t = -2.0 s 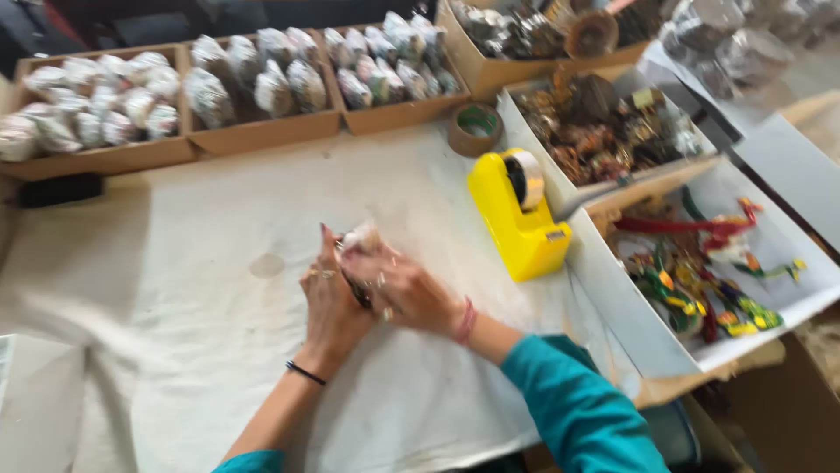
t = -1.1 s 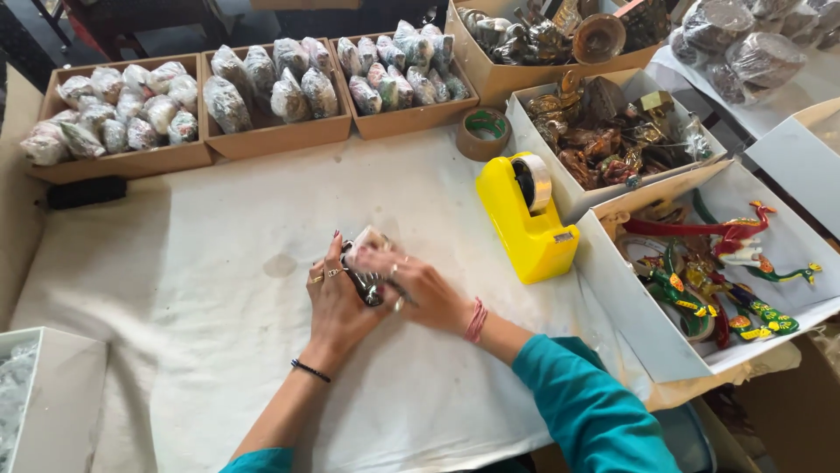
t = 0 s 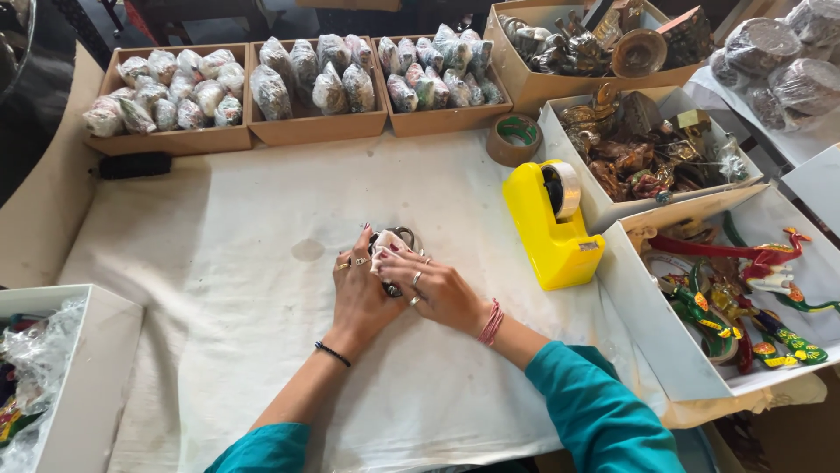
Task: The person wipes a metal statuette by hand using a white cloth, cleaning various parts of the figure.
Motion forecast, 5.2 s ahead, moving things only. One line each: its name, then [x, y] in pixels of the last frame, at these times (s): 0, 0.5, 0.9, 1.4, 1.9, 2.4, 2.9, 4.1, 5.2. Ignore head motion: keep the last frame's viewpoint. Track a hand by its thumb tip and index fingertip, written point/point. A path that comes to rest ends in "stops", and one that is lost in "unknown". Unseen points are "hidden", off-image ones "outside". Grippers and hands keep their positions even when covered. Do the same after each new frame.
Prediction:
metal statuette: [391, 269] [384, 267] [386, 269] [386, 271] [388, 272] [389, 263] [388, 272] [392, 274] [395, 249]
white wiping cloth: [387, 247] [387, 249] [386, 251] [395, 226] [394, 236] [394, 253] [396, 233] [395, 238] [430, 225]
left hand: [409, 288]/[385, 239] [404, 302]/[361, 224] [408, 299]/[362, 223] [411, 302]/[365, 226] [411, 304]/[365, 226] [406, 301]/[365, 227] [412, 302]/[368, 228] [409, 301]/[376, 232] [403, 273]/[388, 233]
right hand: [399, 282]/[382, 269] [397, 297]/[379, 270] [402, 284]/[379, 265] [413, 263]/[389, 234] [421, 280]/[391, 251] [414, 293]/[382, 284] [408, 268]/[387, 243] [403, 273]/[389, 254] [454, 233]/[439, 216]

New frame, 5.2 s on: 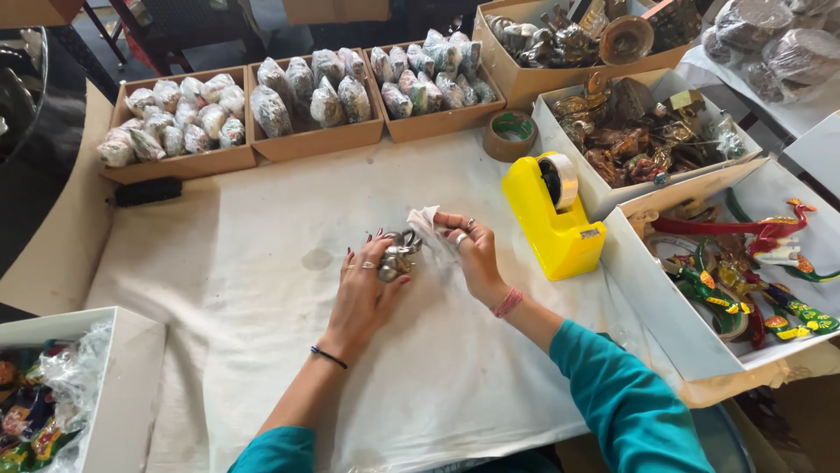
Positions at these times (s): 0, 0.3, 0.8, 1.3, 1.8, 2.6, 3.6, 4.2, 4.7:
metal statuette: [396, 255] [381, 269] [393, 269] [386, 257] stops
white wiping cloth: [429, 229] [391, 242] [407, 240] [429, 227] [415, 257] [420, 257] [425, 253] [417, 254] [424, 256]
left hand: [405, 277]/[388, 239] [388, 269]/[376, 247] [412, 285]/[402, 255] [400, 269]/[394, 254] [401, 275]/[399, 263] [392, 269]/[391, 253] [394, 264]/[395, 258] [395, 264]/[395, 263] [401, 269]/[398, 259]
right hand: [454, 234]/[437, 219] [420, 263]/[403, 242] [419, 252]/[413, 236] [450, 223]/[436, 228] [414, 259]/[414, 250] [424, 256]/[426, 253] [430, 254]/[416, 242] [421, 254]/[425, 244] [425, 249]/[428, 242]

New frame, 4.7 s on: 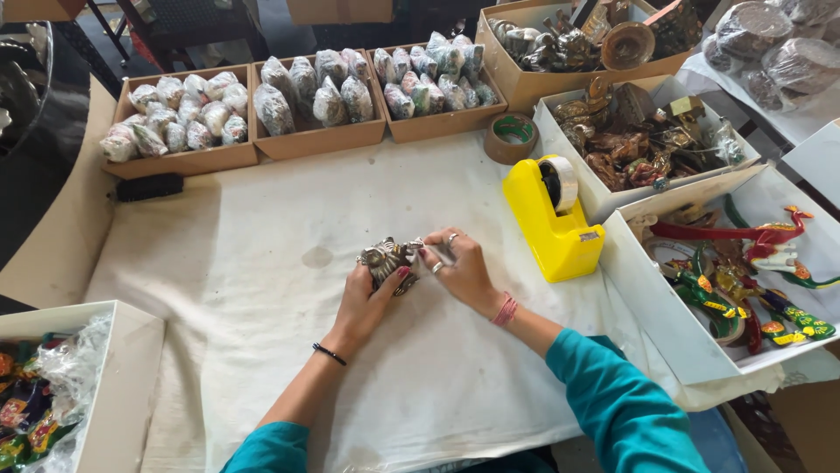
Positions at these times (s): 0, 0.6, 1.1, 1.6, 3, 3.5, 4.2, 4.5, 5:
white wiping cloth: [425, 256] [422, 243] [418, 253] [404, 244] [408, 245] [409, 245] [407, 237] [407, 234] [379, 246]
right hand: [427, 250]/[430, 242] [436, 242]/[431, 232] [425, 256]/[419, 243] [426, 272]/[415, 247] [431, 261]/[424, 258] [421, 253]/[423, 260] [425, 251]/[414, 244] [425, 247]/[420, 241] [414, 265]/[398, 249]

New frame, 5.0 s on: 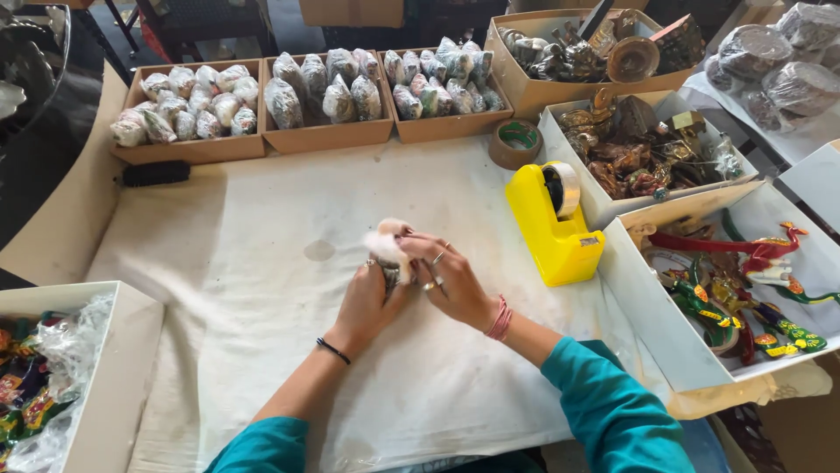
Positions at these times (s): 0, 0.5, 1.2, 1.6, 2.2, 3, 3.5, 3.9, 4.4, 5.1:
metal statuette: [390, 273] hidden hidden hidden hidden hidden [423, 258] [426, 253] [420, 257] [412, 263]
white wiping cloth: [387, 242] [395, 271] [387, 253] [388, 245] [390, 258] [386, 257] [382, 259] [390, 256] [396, 247] [440, 222]
left hand: [403, 282]/[393, 267] [418, 298]/[416, 278] [406, 287]/[412, 261] [402, 287]/[407, 275] [403, 295]/[409, 267] [401, 285]/[406, 261] [397, 287]/[402, 259] [400, 284]/[404, 256] [404, 287]/[406, 263] [416, 287]/[411, 267]
right hand: [420, 262]/[405, 245] [401, 293]/[396, 270] [407, 288]/[379, 274] [410, 281]/[392, 251] [400, 294]/[386, 265] [417, 290]/[385, 277] [413, 292]/[388, 276] [417, 289]/[391, 271] [418, 276]/[401, 252] [466, 230]/[459, 226]

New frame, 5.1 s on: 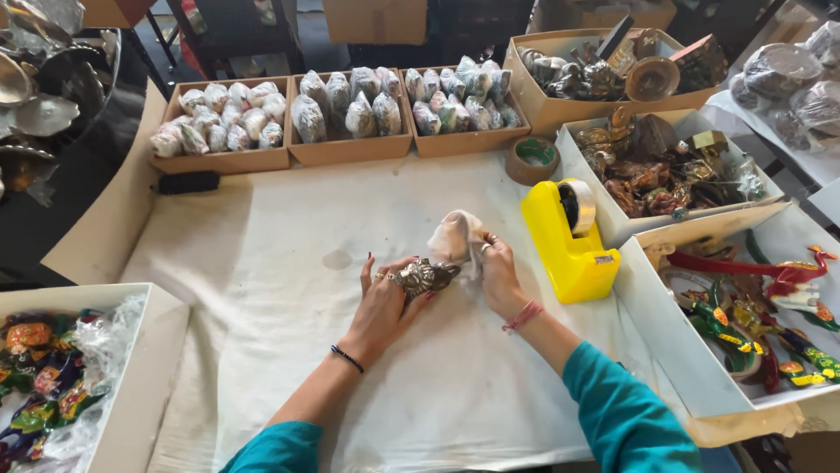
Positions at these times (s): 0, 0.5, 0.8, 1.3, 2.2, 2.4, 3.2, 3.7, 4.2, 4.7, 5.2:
white wiping cloth: [455, 238] [455, 244] [463, 229] [438, 271] [441, 283] [447, 278] [466, 232] [427, 258] [422, 259] [452, 258] [435, 266]
left hand: [429, 301]/[424, 281] [430, 302]/[428, 281] [396, 275]/[393, 243] [427, 283]/[416, 266] [430, 284]/[420, 270] [427, 281]/[419, 272] [440, 301]/[410, 249] [431, 298]/[430, 282] stops
right hand: [481, 247]/[474, 242] [477, 244]/[469, 236] [485, 239]/[479, 224] [456, 269]/[458, 252] [448, 282]/[450, 261] [459, 273]/[458, 251] [477, 236]/[474, 222] [443, 272]/[436, 255] [445, 272]/[438, 261] [460, 260]/[450, 253] [447, 277]/[441, 266]

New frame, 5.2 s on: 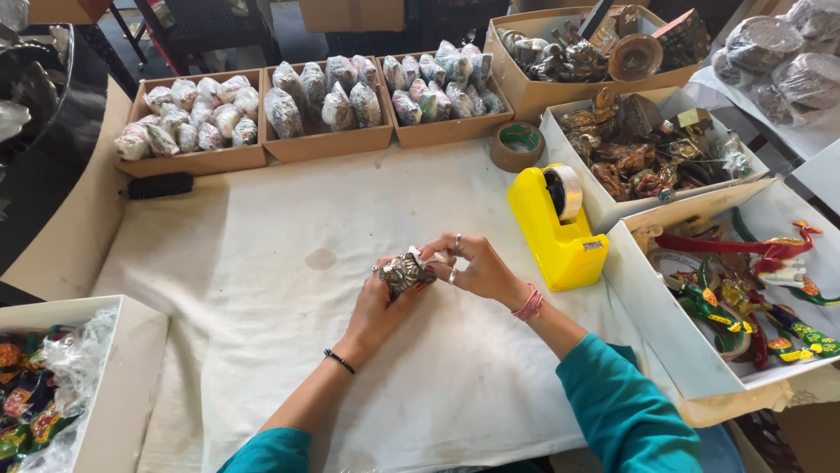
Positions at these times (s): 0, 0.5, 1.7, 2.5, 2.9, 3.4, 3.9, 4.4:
metal statuette: [404, 273] [410, 273] [412, 276] [389, 270] [391, 270] [394, 267] [386, 264] [382, 270]
white wiping cloth: [419, 256] [428, 258] [438, 260] [425, 248] [414, 253] [430, 249] [409, 258] [415, 249]
left hand: [416, 288]/[419, 272] [418, 285]/[409, 258] [420, 288]/[423, 272] [387, 267]/[404, 260] [399, 275]/[394, 263] [395, 273]/[390, 262] [389, 268]/[387, 262] [373, 263]/[387, 256]
right hand: [432, 267]/[425, 256] [432, 262]/[421, 251] [447, 269]/[435, 257] [425, 265]/[420, 245] [417, 279]/[408, 262] [426, 253]/[423, 244] [411, 278]/[402, 264] [423, 265]/[413, 250]

